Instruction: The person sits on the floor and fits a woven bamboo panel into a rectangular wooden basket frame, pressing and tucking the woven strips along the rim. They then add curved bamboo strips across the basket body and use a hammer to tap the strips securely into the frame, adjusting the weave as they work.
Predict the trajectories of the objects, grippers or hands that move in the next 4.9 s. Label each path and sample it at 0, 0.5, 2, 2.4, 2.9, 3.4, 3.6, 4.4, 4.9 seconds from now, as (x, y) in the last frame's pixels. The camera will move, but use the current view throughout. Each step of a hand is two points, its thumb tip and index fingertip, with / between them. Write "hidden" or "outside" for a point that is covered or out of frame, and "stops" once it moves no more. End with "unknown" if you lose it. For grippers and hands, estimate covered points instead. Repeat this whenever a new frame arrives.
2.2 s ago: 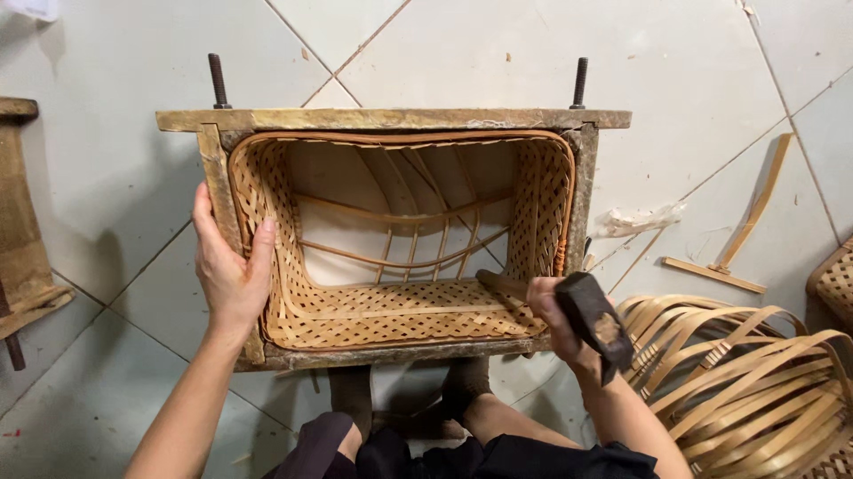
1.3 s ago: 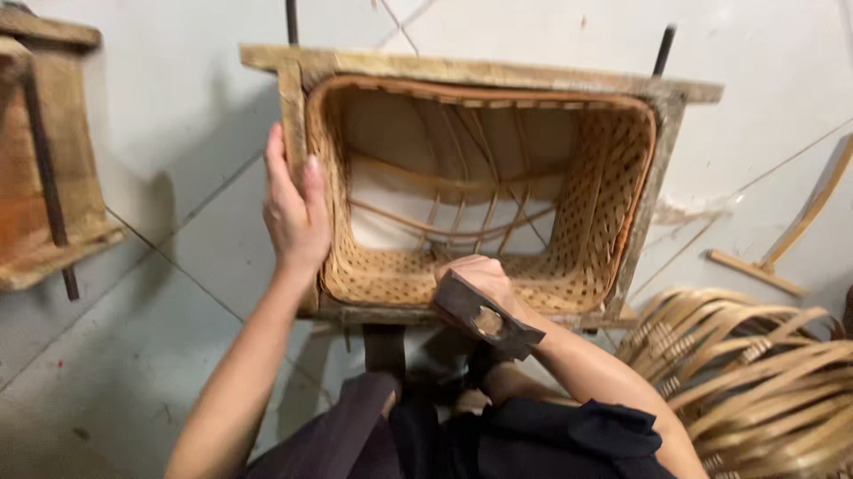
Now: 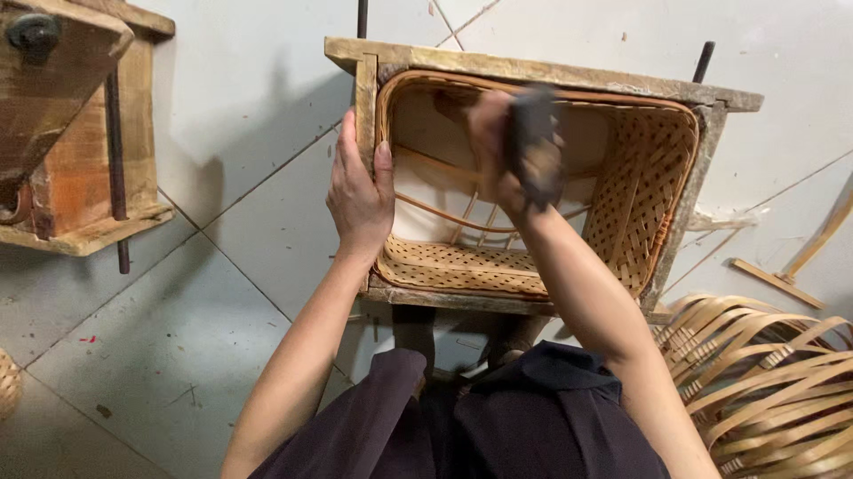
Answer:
woven bamboo basket in wooden frame: (530, 184) (542, 181) (503, 190) (510, 188) (501, 186) (459, 193) (448, 197) (448, 167) (464, 159)
hammer with wooden handle: (507, 133) (520, 147) (697, 152) (677, 241) (617, 286) (751, 194) (700, 196) (721, 212) (721, 212)
left hand: (384, 147)/(350, 114) (392, 145)/(358, 110) (372, 146)/(335, 112) (370, 142)/(334, 110) (359, 139)/(325, 105) (297, 140)/(306, 121) (312, 180)/(313, 157) (272, 178)/(265, 161) (301, 170)/(294, 147)
right hand: (476, 118)/(478, 128) (480, 158)/(507, 147) (674, 132)/(661, 143) (618, 207)/(618, 205) (576, 265)/(586, 271) (738, 165)/(750, 159) (674, 174)/(698, 173) (623, 205)/(634, 183) (610, 190)/(624, 172)

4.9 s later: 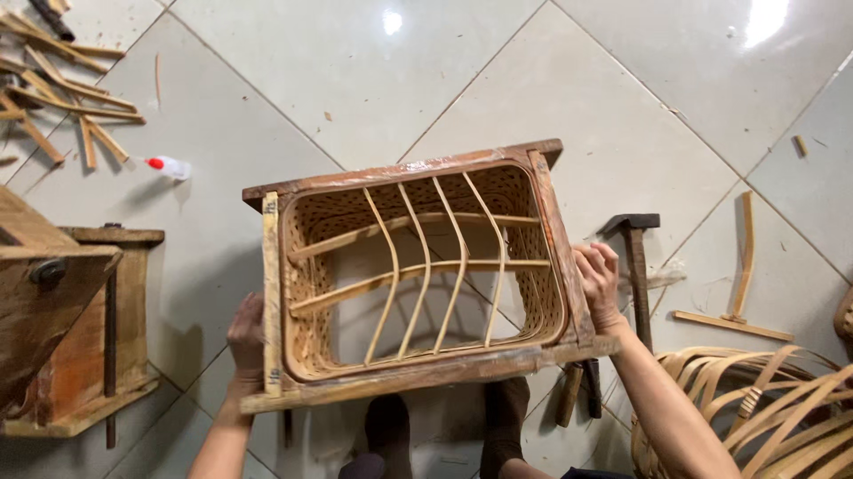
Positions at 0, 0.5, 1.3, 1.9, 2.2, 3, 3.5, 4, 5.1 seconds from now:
woven bamboo basket in wooden frame: (420, 273) (430, 282) (437, 278) (452, 268) (460, 262) (448, 266) (445, 264) (419, 268) (411, 268)
hammer with wooden handle: (638, 273) (638, 273) (638, 273) (638, 273) (647, 260) (455, 405) (435, 397) (594, 407) (583, 295)
left hand: (282, 314)/(273, 295) (345, 248)/(338, 217) (343, 264)/(312, 224) (346, 357)/(315, 307) (350, 338)/(315, 304) (366, 382)/(385, 350) (361, 385)/(378, 353) (369, 385)/(405, 349) (370, 375)/(395, 343)
right hand: (555, 270)/(561, 253) (566, 268)/(556, 247) (597, 309)/(599, 298) (649, 261)/(670, 252) (642, 246)/(663, 238) (504, 388)/(481, 348) (490, 388)/(468, 348) (592, 400)/(604, 368) (569, 297)/(581, 262)

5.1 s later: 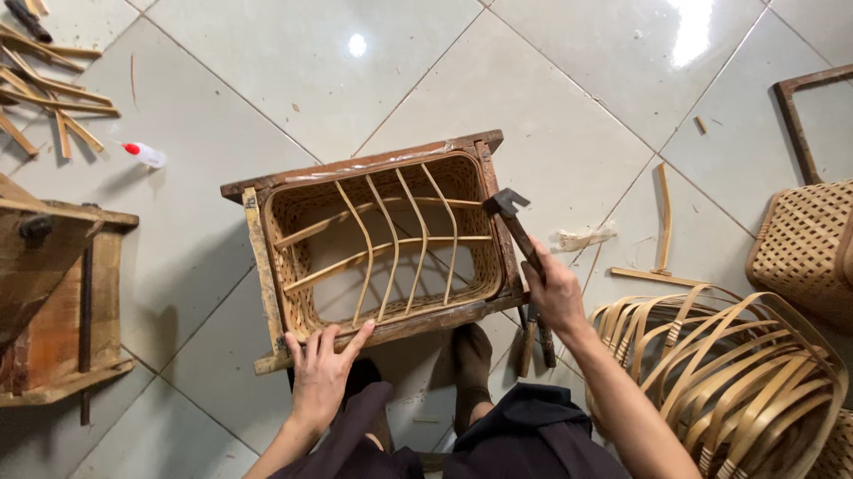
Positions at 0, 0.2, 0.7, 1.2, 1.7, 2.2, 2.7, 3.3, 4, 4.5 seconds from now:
woven bamboo basket in wooden frame: (380, 250) (381, 250) (397, 249) (413, 247) (412, 184) (307, 31) (212, 13) outside stops
hammer with wooden handle: (522, 239) (523, 217) (531, 199) (582, 257) (572, 244) (572, 244) (572, 244) (572, 244) outside outside
left hand: (345, 355)/(367, 320) (345, 358)/(369, 321) (361, 350)/(378, 317) (458, 324)/(464, 290) (444, 259)/(446, 241) (312, 124)/(314, 96) (325, 105)/(326, 56) (224, 69)/(202, 9) (334, 124)/(302, 100) (339, 135)/(308, 111)
right hand: (525, 268)/(532, 235) (524, 238)/(535, 205) (534, 224)/(544, 198) (574, 259)/(597, 245) (530, 248)/(533, 227) (417, 151)/(420, 116) (579, 270)/(591, 259) (566, 305)/(571, 296) outside/(442, 8) outside

